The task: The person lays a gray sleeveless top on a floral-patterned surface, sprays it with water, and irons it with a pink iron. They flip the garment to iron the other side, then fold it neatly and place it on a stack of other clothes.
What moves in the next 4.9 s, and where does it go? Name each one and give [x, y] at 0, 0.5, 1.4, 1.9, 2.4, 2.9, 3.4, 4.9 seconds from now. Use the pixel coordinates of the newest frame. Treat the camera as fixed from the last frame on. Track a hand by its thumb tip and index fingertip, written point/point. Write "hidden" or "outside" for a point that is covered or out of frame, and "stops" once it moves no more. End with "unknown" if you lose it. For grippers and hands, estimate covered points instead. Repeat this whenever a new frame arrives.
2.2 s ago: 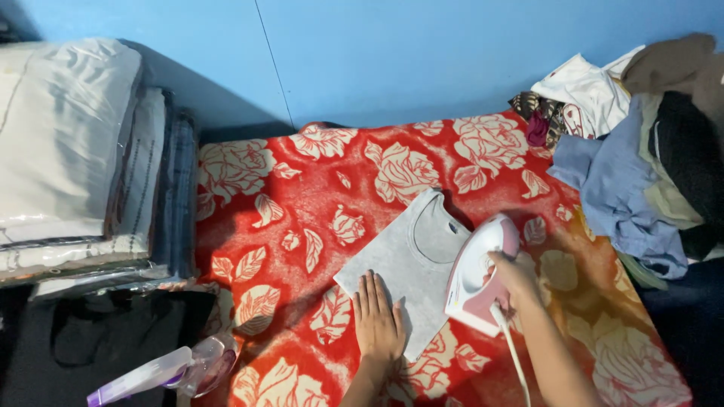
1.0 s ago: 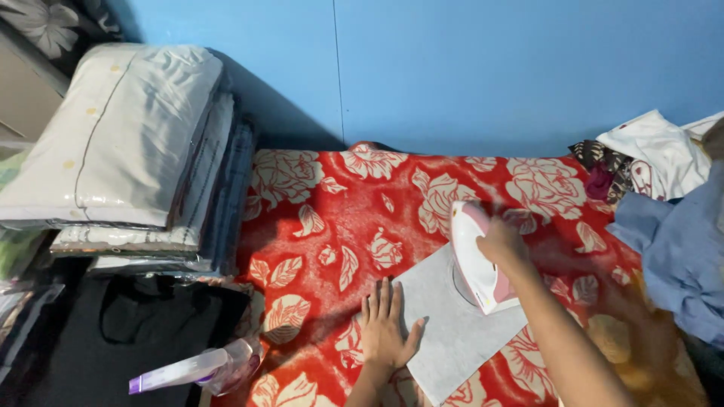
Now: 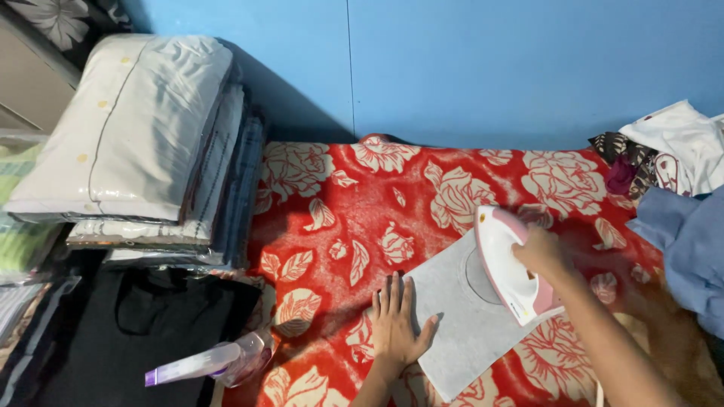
pink and white iron: [515, 267] [536, 289] [500, 300] [518, 329] [486, 344] [475, 347] [461, 330] [435, 379]
left hand: [437, 318]/[407, 279] [456, 346]/[418, 298] [459, 347]/[417, 295] [445, 344]/[406, 296] [424, 334]/[389, 292] [463, 404]/[414, 336] [462, 406]/[460, 388] [373, 337]/[363, 299]
right hand: [520, 252]/[526, 244] [543, 279]/[547, 266] [502, 287]/[507, 270] [516, 311]/[520, 300] [481, 325]/[483, 307] [474, 323]/[475, 280] [455, 310]/[450, 270] [430, 334]/[422, 306]

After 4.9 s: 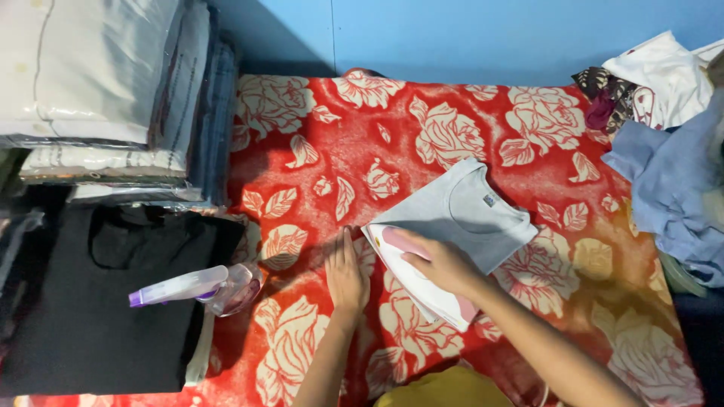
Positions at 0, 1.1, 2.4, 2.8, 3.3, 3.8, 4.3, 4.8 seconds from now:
gray sleeveless top: [450, 224] [450, 224] [468, 225] [484, 201] [501, 114] [447, 189] [439, 203] [439, 203]
pink and white iron: [421, 275] [467, 226] [601, 253] [601, 253] [601, 253] [601, 253] [583, 256] [440, 176]
left hand: [358, 267]/[347, 231] [411, 253]/[393, 221] [439, 313]/[423, 309] [394, 249]/[392, 237] [423, 79]/[412, 55] [372, 239]/[374, 228] [422, 252]/[398, 226] [443, 256]/[390, 220]
right hand: [413, 254]/[405, 230] [437, 210]/[436, 196] [384, 237]/[380, 231] [505, 175]/[488, 152] [562, 95]/[568, 80] [479, 264]/[475, 250] [575, 233]/[595, 235] [413, 188]/[414, 164]

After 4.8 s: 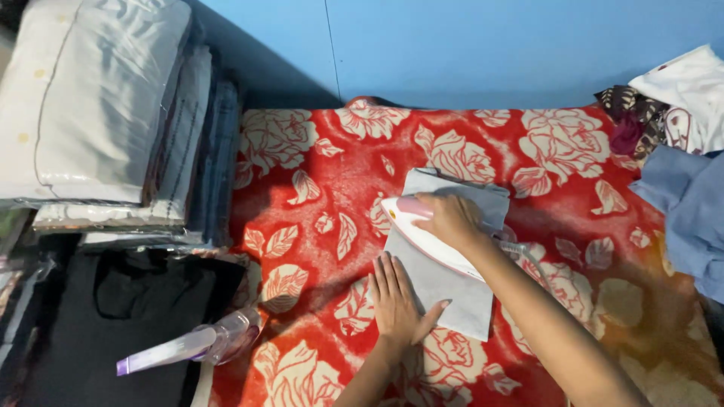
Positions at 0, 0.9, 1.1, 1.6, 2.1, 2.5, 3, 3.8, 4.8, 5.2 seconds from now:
pink and white iron: [436, 235] [420, 278] [418, 315] [403, 317] [494, 304] [506, 320] [527, 301] [490, 205] [459, 194] [480, 242]
left hand: [448, 299]/[393, 259] [407, 315]/[367, 287] [380, 316]/[349, 293] [353, 332]/[336, 299] [412, 287]/[403, 261] [428, 295]/[414, 258] [442, 301]/[415, 258] [447, 299]/[409, 256] [447, 298]/[406, 255] [441, 295]/[399, 258]
right hand: [417, 224]/[420, 198] [409, 255]/[409, 226] [409, 291]/[401, 258] [391, 304]/[388, 269] [490, 269]/[514, 251] [502, 282]/[516, 260] [518, 267]/[530, 243] [474, 206]/[466, 174] [438, 178]/[439, 150] [462, 241]/[451, 212]

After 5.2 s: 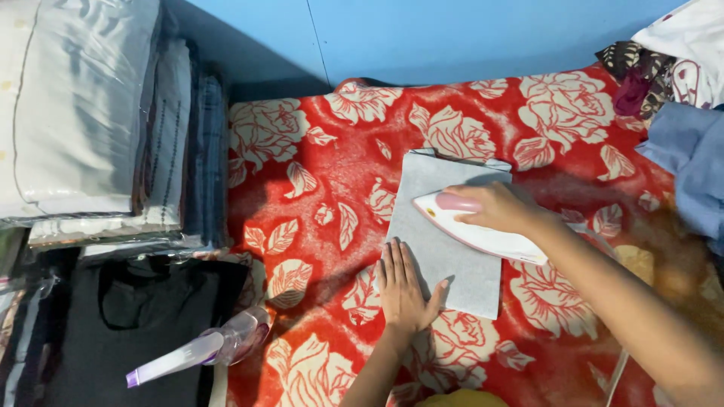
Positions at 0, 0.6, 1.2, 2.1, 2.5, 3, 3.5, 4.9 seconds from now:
gray sleeveless top: [447, 243] [441, 238] [445, 221] [411, 312] [411, 320] [418, 303] [411, 302] [116, 359]
pink and white iron: [481, 224] [619, 290] [619, 290] [619, 290] [619, 290] [619, 290] [619, 290] hidden
left hand: [445, 280]/[400, 245] [387, 278]/[368, 274] [433, 283]/[423, 270] [359, 390]/[358, 369] [390, 273]/[373, 255] [357, 284]/[323, 284] [397, 354]/[386, 354] outside
right hand: [463, 223]/[449, 194] [490, 292]/[490, 261] [414, 217]/[399, 187] [467, 391]/[467, 343] [440, 274]/[448, 264] [464, 246]/[471, 236] [461, 243]/[454, 234] [221, 254]/[214, 245]

